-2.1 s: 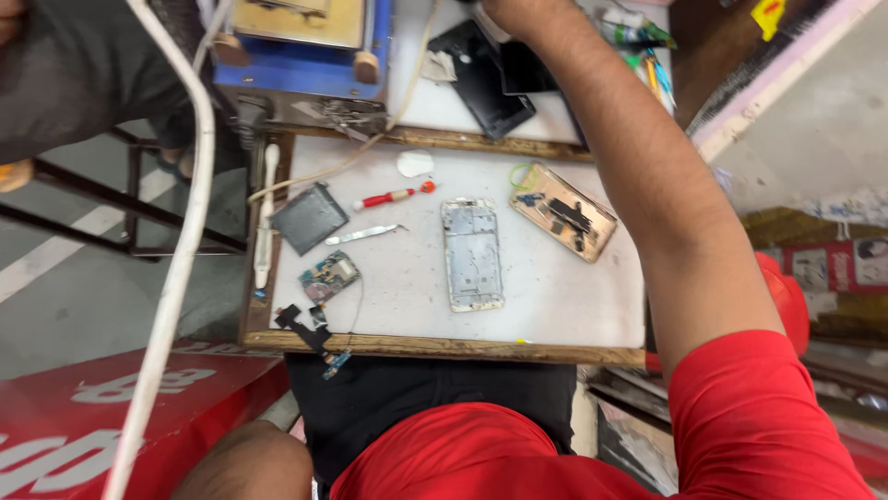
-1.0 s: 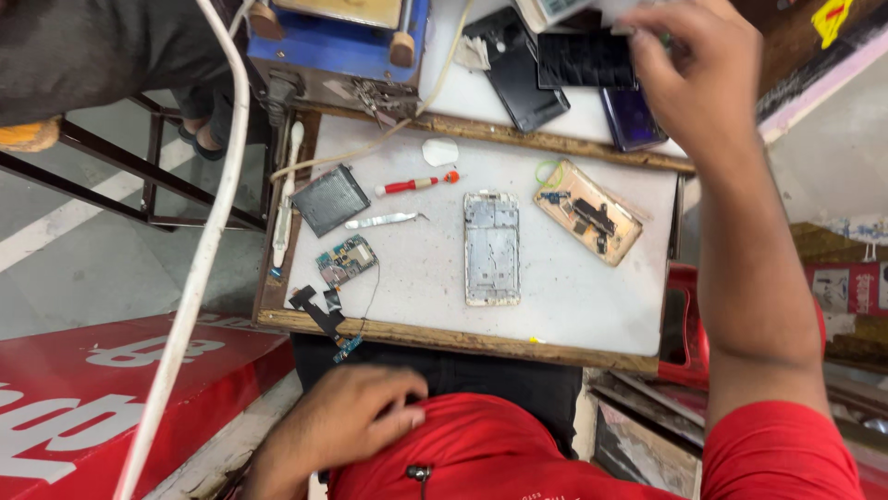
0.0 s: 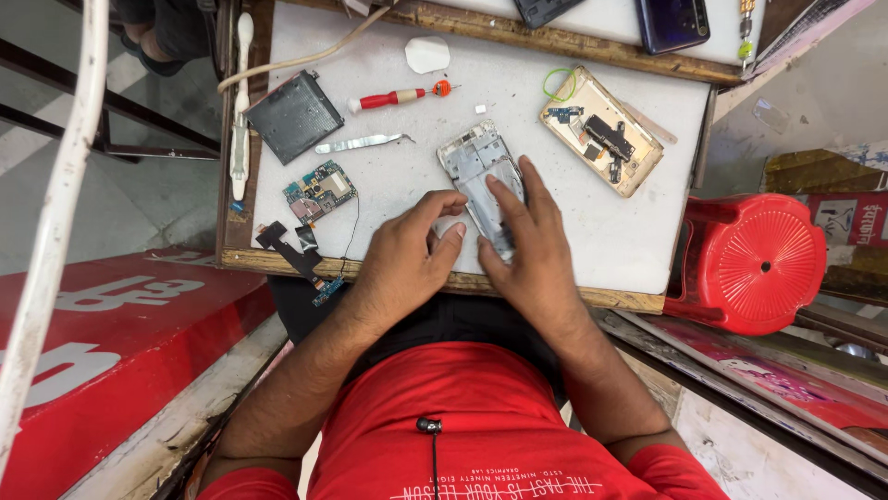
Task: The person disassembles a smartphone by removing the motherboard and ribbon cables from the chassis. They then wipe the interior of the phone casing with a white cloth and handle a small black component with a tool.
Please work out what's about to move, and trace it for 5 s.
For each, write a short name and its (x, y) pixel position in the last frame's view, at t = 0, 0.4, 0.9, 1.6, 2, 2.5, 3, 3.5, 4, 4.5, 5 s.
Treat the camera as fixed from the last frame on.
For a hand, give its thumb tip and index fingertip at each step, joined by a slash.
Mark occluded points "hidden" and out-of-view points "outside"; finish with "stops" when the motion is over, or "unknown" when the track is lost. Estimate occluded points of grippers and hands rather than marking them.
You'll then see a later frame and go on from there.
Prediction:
gold-edged phone chassis: (490, 192) (495, 191) (488, 194) (546, 204) (531, 227) (527, 228) (521, 233) (522, 230) (515, 186) (504, 190) (506, 197)
left hand: (459, 228)/(456, 195) (423, 205)/(414, 198) (416, 196)/(405, 192) (437, 201)/(429, 173) (480, 192)/(473, 157) (486, 184)/(468, 178) (468, 195)/(466, 167) (469, 194)/(464, 170) (447, 192)/(441, 187) (466, 203)/(462, 187) (445, 208)/(428, 214)
right hand: (481, 242)/(493, 177) (541, 237)/(563, 195) (487, 250)/(490, 199) (561, 232)/(540, 169) (591, 219)/(518, 187) (579, 219)/(503, 206) (550, 236)/(502, 220) (549, 230)/(502, 218) (534, 228)/(522, 179) (489, 232)/(511, 167) (563, 211)/(563, 180)

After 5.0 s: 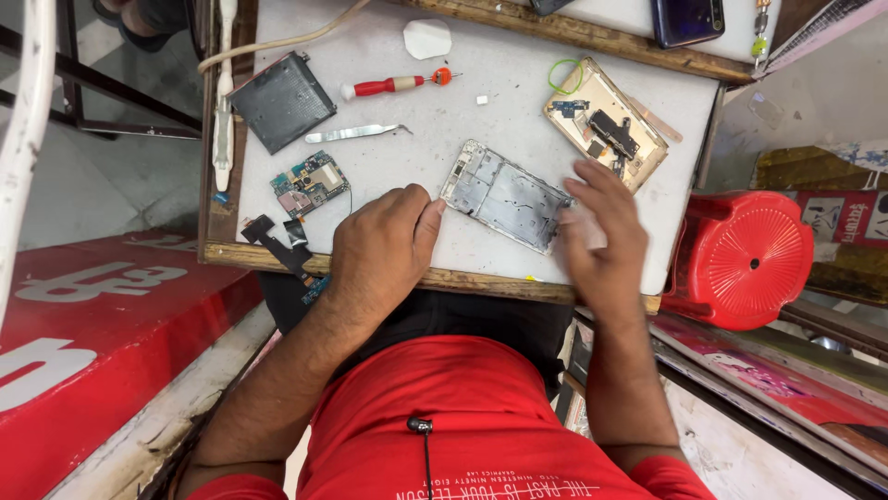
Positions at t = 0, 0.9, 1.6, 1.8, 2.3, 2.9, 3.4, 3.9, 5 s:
gold-edged phone chassis: (506, 197) (506, 197) (511, 201) (523, 223) (527, 233) (528, 218) (534, 217) (536, 214) (529, 214)
left hand: (442, 205)/(423, 210) outside/(550, 498) (453, 232)/(457, 210) (461, 211)/(458, 173) (486, 184)/(463, 182) (466, 166)/(463, 145) (484, 169)/(483, 152) (491, 170)/(496, 148) (483, 158)/(490, 144)
right hand: (564, 212)/(567, 180) (581, 214)/(575, 190) (507, 245)/(530, 181) (574, 230)/(519, 181) (578, 220)/(508, 182) (583, 209)/(512, 179) (584, 215)/(525, 170) (587, 216)/(533, 168) (571, 230)/(538, 169)

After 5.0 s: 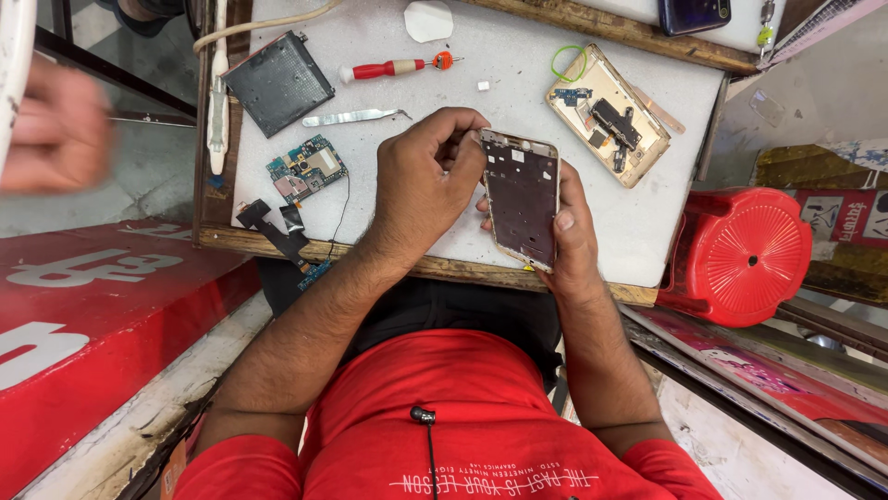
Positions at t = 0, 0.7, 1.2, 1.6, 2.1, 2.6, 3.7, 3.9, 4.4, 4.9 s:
gold-edged phone chassis: (522, 199) (515, 199) (526, 198) (528, 195) (547, 193) (544, 191) (519, 180) (518, 181) (534, 184) (538, 185)
left hand: (476, 142)/(483, 129) (477, 143)/(484, 128) (449, 137)/(455, 146) (461, 167)/(461, 169) (403, 123)/(405, 128) outside (498, 163)/(495, 144) (511, 157)/(508, 138) (556, 148)/(558, 112) (559, 152)/(559, 121)
right hand: (563, 213)/(532, 155) (555, 220)/(533, 152) (569, 214)/(533, 153) (575, 207)/(531, 146) (558, 202)/(538, 153) (572, 180)/(578, 146) (559, 180)/(553, 151) stops

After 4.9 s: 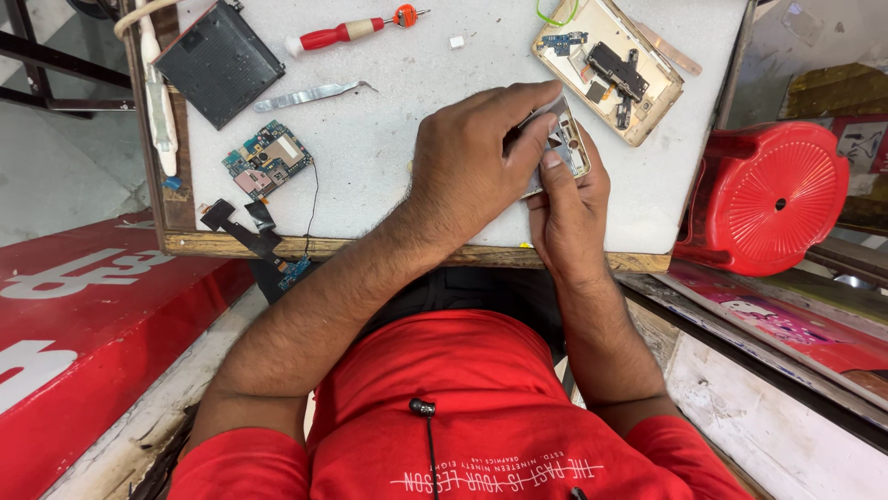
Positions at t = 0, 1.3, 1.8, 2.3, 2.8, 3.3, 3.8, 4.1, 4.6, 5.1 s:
gold-edged phone chassis: (533, 157) (532, 156) (531, 157) (531, 145) (534, 152) (532, 148) (530, 147) (511, 149) stops
small metal blade: (547, 110) (545, 109) (542, 109) (557, 122) (554, 114) (559, 120) (560, 126) (572, 140) stops
left hand: (550, 119)/(548, 83) (548, 121)/(548, 88) (548, 125)/(550, 89) (556, 134)/(558, 102) (553, 129)/(551, 98) (557, 132)/(557, 103) (562, 137)/(560, 109) (569, 148)/(566, 122) stops
right hand: (551, 155)/(545, 115) (548, 156)/(543, 116) (548, 156)/(542, 116) (552, 148)/(537, 128) (551, 149)/(538, 121) (553, 146)/(538, 127) (546, 152)/(538, 129) (533, 158)/(542, 126) stops

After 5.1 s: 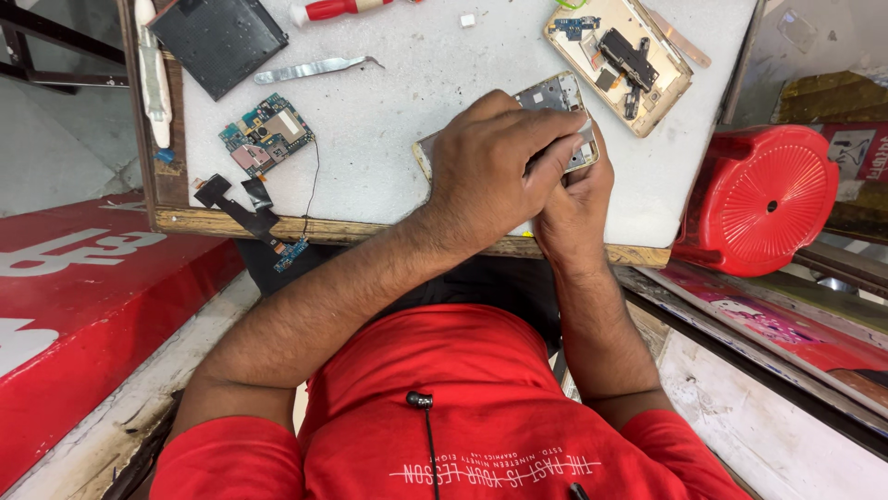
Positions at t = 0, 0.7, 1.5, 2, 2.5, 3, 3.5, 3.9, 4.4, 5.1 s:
gold-edged phone chassis: (516, 139) (509, 140) (507, 145) (508, 145) (503, 142) (501, 142) (502, 143) (501, 141) (502, 150) (510, 174)
small metal blade: (580, 131) (570, 137) (570, 143) (566, 142) hidden hidden hidden hidden (440, 73) hidden
left hand: (572, 136)/(570, 113) (573, 147)/(572, 123) (574, 154)/(566, 134) (576, 152)/(569, 134) (574, 168)/(578, 141) (572, 163)/(576, 135) (572, 171)/(579, 144) (573, 167)/(574, 152) (439, 78)/(429, 54) (454, 192)/(483, 146)
right hand: (535, 150)/(545, 121) (533, 151)/(545, 123) (530, 155)/(543, 124) (531, 155)/(545, 125) (527, 157)/(544, 126) (528, 154)/(545, 122) (526, 158)/(540, 125) (525, 158)/(537, 132) (532, 164)/(554, 111) (542, 167)/(554, 125)

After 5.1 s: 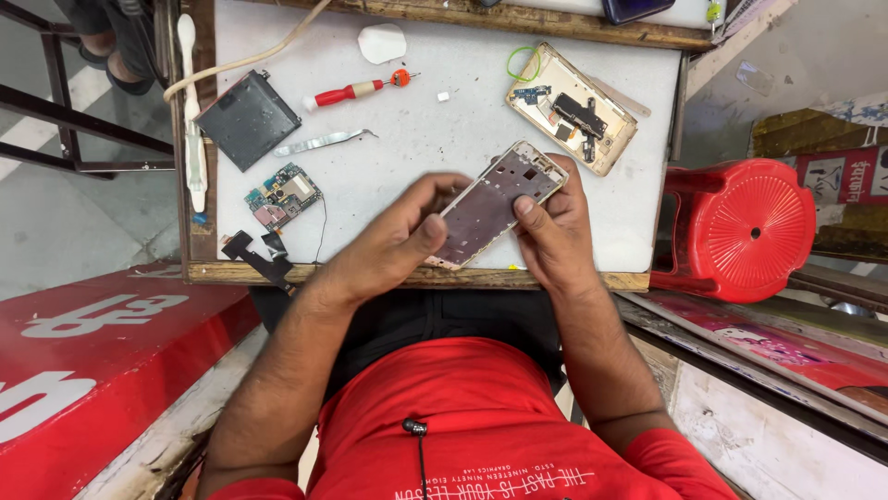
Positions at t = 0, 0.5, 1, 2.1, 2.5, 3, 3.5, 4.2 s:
gold-edged phone chassis: (493, 206) (489, 207) (478, 208) (429, 176) (419, 165) (415, 167) (406, 170) (495, 162)
left hand: (440, 223)/(468, 184) (459, 247)/(468, 209) (465, 262)/(459, 206) (375, 183)/(446, 172) (370, 179)/(439, 164) (375, 189)/(426, 156) (375, 197)/(409, 151) (488, 232)/(471, 178)
right hand: (522, 198)/(530, 162) (542, 164)/(546, 153) (548, 181)/(553, 170) (536, 243)/(552, 214) (535, 263)/(538, 244) (451, 270)/(450, 243) (458, 247)/(464, 243) (521, 194)/(500, 167)

